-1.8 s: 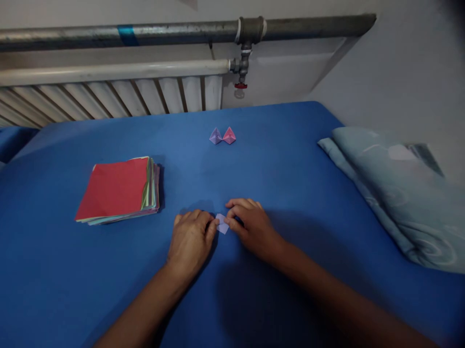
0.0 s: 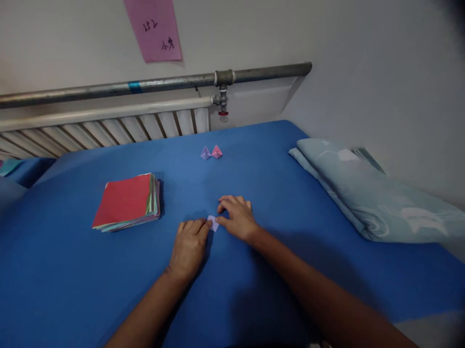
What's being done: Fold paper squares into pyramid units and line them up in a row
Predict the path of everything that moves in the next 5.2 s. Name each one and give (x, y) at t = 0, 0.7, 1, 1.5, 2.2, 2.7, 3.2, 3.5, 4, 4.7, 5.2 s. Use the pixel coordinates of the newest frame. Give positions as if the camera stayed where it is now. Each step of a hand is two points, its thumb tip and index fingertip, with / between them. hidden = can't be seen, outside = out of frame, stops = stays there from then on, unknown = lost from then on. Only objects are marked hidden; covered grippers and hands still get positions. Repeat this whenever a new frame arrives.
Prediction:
lavender folded paper unit: (213, 223) (212, 223) (212, 223) (214, 224) (215, 206) (213, 217) (218, 221) (219, 225) (218, 225) stops
left hand: (206, 228)/(212, 222) (202, 236)/(209, 224) (202, 234)/(209, 225) (209, 221)/(213, 220) (219, 206)/(210, 204) (213, 219)/(216, 217) (213, 219)/(217, 222) (216, 231)/(221, 224) (214, 230)/(217, 227) (212, 222)/(214, 226) (212, 219)/(211, 226)
right hand: (216, 216)/(218, 213) (218, 217)/(219, 214) (219, 216)/(218, 215) (222, 216)/(221, 212) (216, 211)/(220, 213) (219, 216)/(219, 220) (221, 217)/(220, 220) (227, 231)/(219, 222) (225, 228)/(220, 226) (220, 220)/(222, 224) (219, 219)/(223, 222)

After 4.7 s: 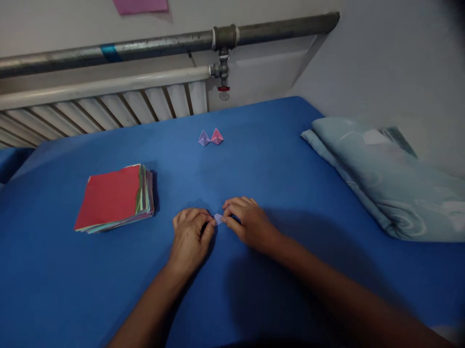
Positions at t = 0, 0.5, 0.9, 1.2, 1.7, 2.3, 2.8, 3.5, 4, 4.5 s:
left hand: (213, 220)/(215, 224) (213, 216)/(212, 223) (212, 215)/(211, 222) (213, 216)/(210, 222) (214, 222)/(218, 217) (209, 236)/(219, 220) (208, 238)/(216, 222) stops
right hand: (222, 217)/(225, 221) (221, 215)/(226, 219) (220, 215)/(226, 218) (220, 215)/(226, 218) (220, 213)/(226, 216) (226, 214)/(225, 211) (218, 213)/(222, 210) (216, 216)/(220, 209) (220, 217)/(221, 211) (220, 216)/(219, 215)

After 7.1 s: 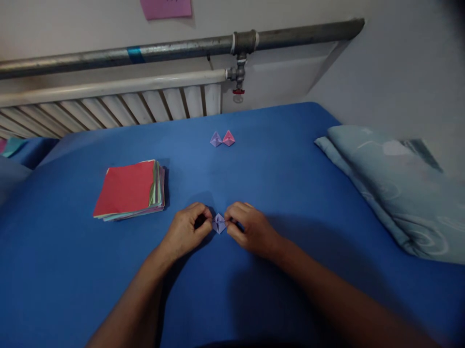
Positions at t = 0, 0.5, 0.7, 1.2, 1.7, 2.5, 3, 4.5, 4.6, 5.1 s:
lavender folded paper unit: (219, 223) (220, 222) (220, 219) (219, 211) (217, 215) (222, 222) (221, 224) (224, 216) (224, 217) (226, 225)
left hand: (209, 219)/(211, 222) (218, 227)/(219, 219) (220, 223)/(218, 218) (216, 214)/(214, 209) (212, 214)/(217, 208) (217, 217)/(226, 211) (219, 217)/(224, 218) (220, 216)/(222, 213) (219, 216)/(221, 216) (222, 222)/(229, 218)
right hand: (229, 222)/(226, 225) (234, 224)/(231, 227) (232, 221)/(230, 225) (232, 218)/(230, 222) (225, 222)/(219, 222) (225, 216)/(223, 221) (224, 217)/(225, 223) (232, 216)/(223, 207) (233, 216)/(222, 207) (234, 217)/(219, 205)

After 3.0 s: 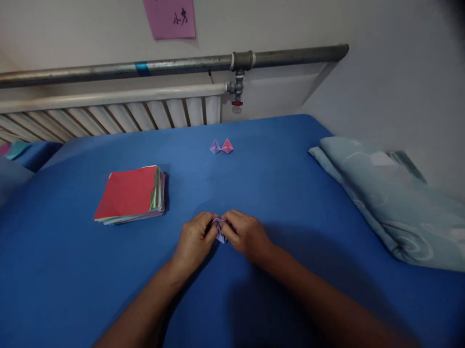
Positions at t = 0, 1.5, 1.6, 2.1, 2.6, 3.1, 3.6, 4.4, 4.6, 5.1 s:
right hand: (222, 222)/(223, 228) (230, 221)/(221, 212) (231, 221)/(221, 212) (232, 222)/(217, 210) (223, 229)/(218, 215) (228, 220)/(223, 224) (225, 222)/(222, 227) (231, 221)/(226, 217) (229, 222)/(226, 216) (228, 226)/(224, 214)

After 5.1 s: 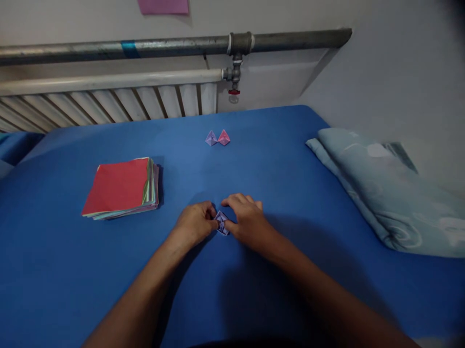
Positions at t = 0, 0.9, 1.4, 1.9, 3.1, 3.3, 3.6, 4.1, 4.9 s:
lavender folded paper unit: (222, 222) (222, 221) (222, 221) (222, 220) (224, 224) (228, 224) (229, 222) stops
left hand: (216, 223)/(216, 221) (215, 216)/(216, 217) (215, 231)/(219, 229) (220, 232)/(221, 234) (216, 220)/(220, 216) (213, 212)/(213, 214) (222, 216)/(222, 214) (226, 218)/(228, 215) (225, 216)/(226, 220)
right hand: (225, 219)/(221, 207) (225, 214)/(224, 214) (237, 227)/(227, 229) (231, 230)/(228, 232) (238, 225)/(234, 230) (248, 215)/(237, 212) (236, 224)/(229, 218) (238, 219)/(236, 222) (236, 213)/(238, 218)

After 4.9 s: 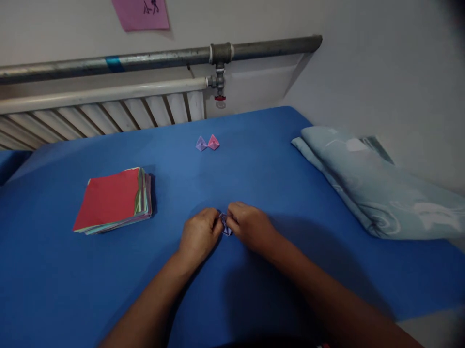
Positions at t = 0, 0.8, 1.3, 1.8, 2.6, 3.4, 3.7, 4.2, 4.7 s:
lavender folded paper unit: (225, 225) (225, 225) (227, 224) (227, 224) (227, 224) (224, 226) (224, 226) (229, 143) (226, 140)
left hand: (218, 219)/(220, 222) (213, 219)/(215, 222) (220, 222)/(216, 222) (222, 222)/(213, 220) (221, 223)/(215, 221) (204, 219)/(201, 219) (204, 218)/(202, 219) (207, 214)/(208, 219) (210, 215)/(210, 220)
right hand: (229, 215)/(231, 220) (237, 221)/(236, 226) (232, 218)/(232, 217) (229, 221)/(231, 215) (229, 219)/(228, 215) (231, 239)/(225, 235) (234, 233)/(230, 239) (236, 146)/(232, 150) (231, 142)/(228, 146)

